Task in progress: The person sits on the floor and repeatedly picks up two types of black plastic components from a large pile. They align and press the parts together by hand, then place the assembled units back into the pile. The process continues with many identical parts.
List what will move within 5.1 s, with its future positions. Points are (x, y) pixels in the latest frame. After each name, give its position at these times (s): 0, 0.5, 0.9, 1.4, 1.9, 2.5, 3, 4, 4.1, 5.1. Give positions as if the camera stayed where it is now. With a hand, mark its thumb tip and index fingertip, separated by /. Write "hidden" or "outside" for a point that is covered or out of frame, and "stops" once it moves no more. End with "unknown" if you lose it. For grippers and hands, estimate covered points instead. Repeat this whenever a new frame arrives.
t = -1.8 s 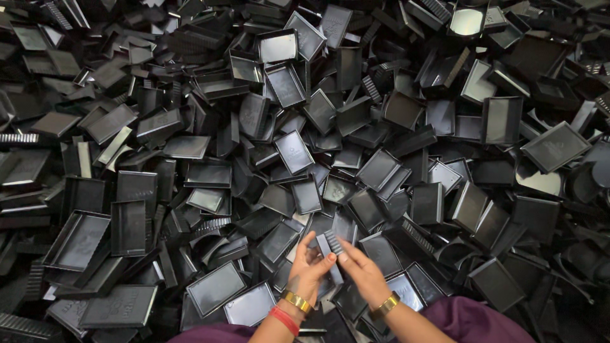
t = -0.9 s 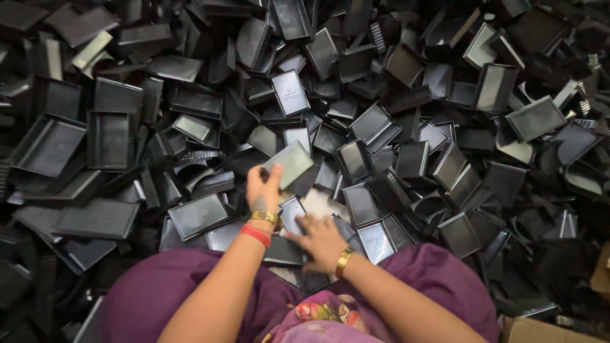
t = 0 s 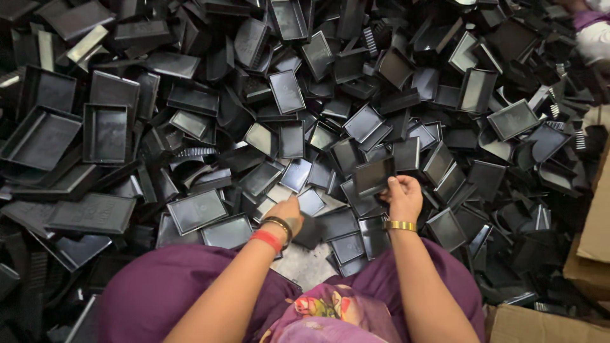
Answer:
shallow black plastic tray: (374, 175) (338, 199) (335, 199) (357, 198) (357, 198) (357, 198) (357, 198) (352, 194) (351, 194) hidden
black plastic case with ribbed edge: hidden hidden hidden (326, 202) (303, 212) (310, 201) (310, 195) (332, 221) (345, 287) (345, 287)
black plastic lid: hidden hidden (273, 185) (271, 182) (270, 180) (298, 210) (299, 209) hidden hidden hidden
left hand: (303, 216)/(298, 203) (275, 205)/(273, 202) (268, 182)/(263, 171) (287, 193)/(285, 185) (283, 181)/(262, 167) (297, 198)/(306, 199) (304, 201)/(291, 193) (301, 220)/(297, 210) (283, 206)/(275, 194) (281, 216)/(276, 205)
right hand: (390, 174)/(395, 175) (353, 182)/(352, 177) (352, 181)/(351, 176) (315, 235)/(316, 191) (310, 236)/(299, 216) (311, 216)/(317, 195) (314, 221)/(310, 208) (349, 210)/(348, 195) (351, 210)/(348, 195) (337, 195)/(327, 196)

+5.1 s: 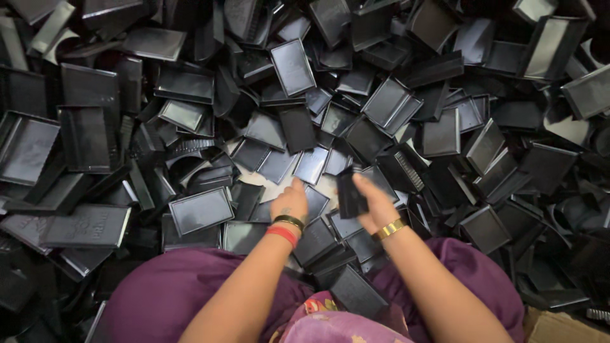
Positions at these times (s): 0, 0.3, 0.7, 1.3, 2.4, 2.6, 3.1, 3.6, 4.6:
black plastic case with ribbed edge: (350, 193) (351, 181) (349, 184) (335, 198) (344, 194) (331, 270) (331, 270) (331, 270) hidden
black plastic lid: hidden hidden hidden hidden hidden (301, 192) (307, 173) (305, 171) (293, 159)
left hand: (299, 196)/(293, 184) (326, 188)/(316, 171) (340, 197)/(327, 165) (332, 180)/(316, 184) (302, 181)/(289, 170) (310, 208)/(284, 172) (318, 186)/(290, 157) (319, 180)/(290, 156) (309, 166)/(277, 147)
right hand: (358, 177)/(347, 176) (348, 189)/(352, 166) (353, 188)/(353, 165) (355, 195)/(342, 189) (350, 193)/(341, 192) (342, 212)/(341, 208) (408, 173)/(404, 170) (375, 211)/(386, 156) (367, 263)/(351, 229)

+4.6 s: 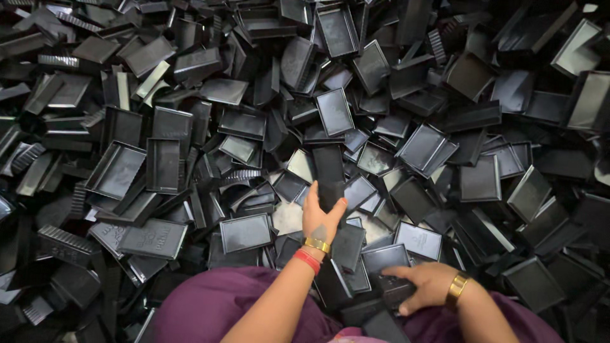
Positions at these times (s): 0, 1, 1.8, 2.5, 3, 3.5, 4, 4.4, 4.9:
black plastic lid: (330, 193) (366, 228) (360, 222) (360, 217) hidden hidden hidden hidden hidden
black plastic case with ribbed edge: (396, 289) (386, 222) (388, 216) (379, 219) (359, 233) (377, 263) stops
black plastic case with ribbed edge: hidden hidden hidden hidden hidden hidden hidden (431, 199) (399, 210)
black plastic tray: hidden hidden hidden hidden hidden hidden (515, 201) (503, 186) hidden
left hand: (345, 201)/(315, 182) (366, 228)/(365, 206) (360, 222)/(355, 200) (361, 223)/(354, 197) (360, 209)/(347, 209) (354, 215)/(347, 200) (360, 228)/(354, 208) (357, 217)/(349, 203) (321, 217)/(332, 192)
right hand: (401, 307)/(384, 269) (388, 235)/(390, 212) (388, 239)/(387, 213) (381, 243)/(381, 210) (376, 236)/(371, 215) (474, 214)/(516, 183) (498, 192)/(511, 197) (472, 193)/(515, 187) (406, 214)/(411, 194)

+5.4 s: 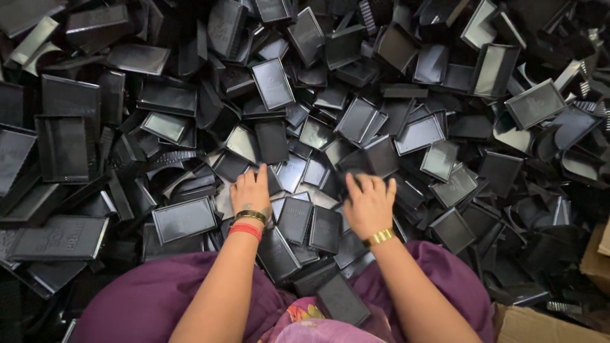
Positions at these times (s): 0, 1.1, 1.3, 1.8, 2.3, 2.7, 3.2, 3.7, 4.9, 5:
black plastic case with ribbed edge: (355, 171) (322, 209) (315, 277) (315, 277) (315, 277) (315, 277) (315, 277) (315, 277) hidden hidden
black plastic case with ribbed edge: hidden hidden hidden hidden (355, 200) (347, 194) (326, 193) (318, 199) (318, 300) (318, 300)
left hand: (264, 194)/(262, 165) (327, 209)/(315, 202) (314, 205)/(315, 201) (279, 184)/(276, 180) (245, 165)/(236, 162) (265, 195)/(275, 174) (310, 198)/(295, 157) (318, 201)/(307, 186) (250, 174)/(239, 167) (249, 184)/(235, 163)
right hand: (349, 202)/(348, 181) (341, 215)/(328, 199) (361, 192)/(354, 189) (351, 203)/(358, 193) (353, 197)/(361, 189) (351, 220)/(348, 194) (338, 210)/(332, 184) (322, 225)/(317, 193) (415, 170)/(451, 158) (408, 171)/(444, 155)

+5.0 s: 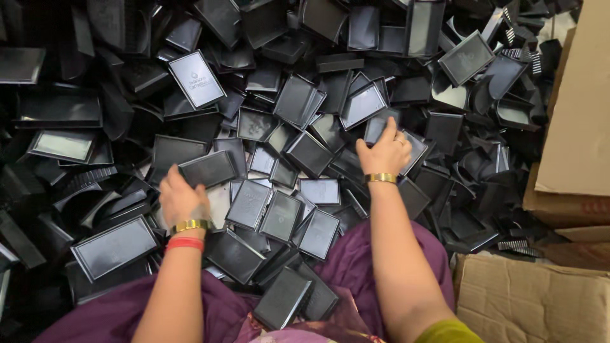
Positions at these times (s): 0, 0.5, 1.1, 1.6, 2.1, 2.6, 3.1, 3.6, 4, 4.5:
black plastic lid: (208, 170) (223, 166) hidden hidden hidden hidden hidden hidden hidden hidden
black plastic tray with ribbed edge: (380, 127) (332, 116) (332, 131) (347, 127) hidden hidden hidden hidden hidden hidden
black plastic case with ribbed edge: hidden hidden hidden (317, 148) (321, 150) (285, 192) (276, 184) (298, 184) (298, 187) (280, 186)
left hand: (199, 185)/(177, 165) (222, 201)/(211, 181) (230, 193)/(210, 162) (236, 171)/(203, 156) (260, 180)/(249, 154) (279, 198)/(258, 165) (267, 187)/(252, 174) (292, 204)/(257, 163) (293, 208)/(257, 160) (267, 180)/(256, 172)
right hand: (361, 142)/(393, 120) (347, 139)/(336, 124) (333, 143)/(339, 123) (341, 136)/(354, 121) (337, 141)/(330, 135) (294, 182)/(292, 169) (290, 197)/(286, 168) (302, 179)/(294, 166) (300, 184)/(294, 166) (287, 207)/(283, 181)

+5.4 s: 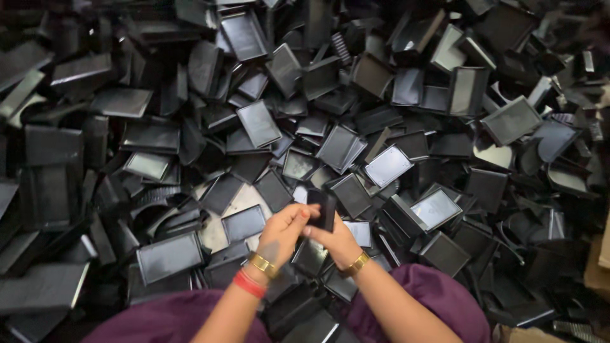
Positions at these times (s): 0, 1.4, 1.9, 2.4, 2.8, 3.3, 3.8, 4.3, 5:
black plastic case with ribbed edge: (321, 211) (312, 220) (300, 319) (300, 319) hidden hidden hidden hidden hidden
black plastic tray: hidden hidden (348, 194) (315, 209) (322, 193) (323, 188) (305, 201) (315, 200) (318, 206)
black plastic lid: hidden hidden hidden hidden (246, 202) (249, 196) (284, 197) (298, 207) (289, 199)
left hand: (303, 210)/(308, 207) (306, 228)/(289, 209) (272, 223)/(272, 221) (292, 203)/(291, 201) (254, 208)/(251, 204) (258, 208)/(237, 184) (288, 207)/(274, 183) (299, 221)/(284, 175) (298, 218)/(288, 174)
right hand: (307, 226)/(314, 197) (318, 240)/(318, 215) (365, 191)/(357, 193) (312, 237)/(314, 194) (345, 203)/(315, 199) (341, 198)/(320, 193) (323, 213)/(314, 202) (332, 213)/(321, 201) (338, 216)/(329, 203)

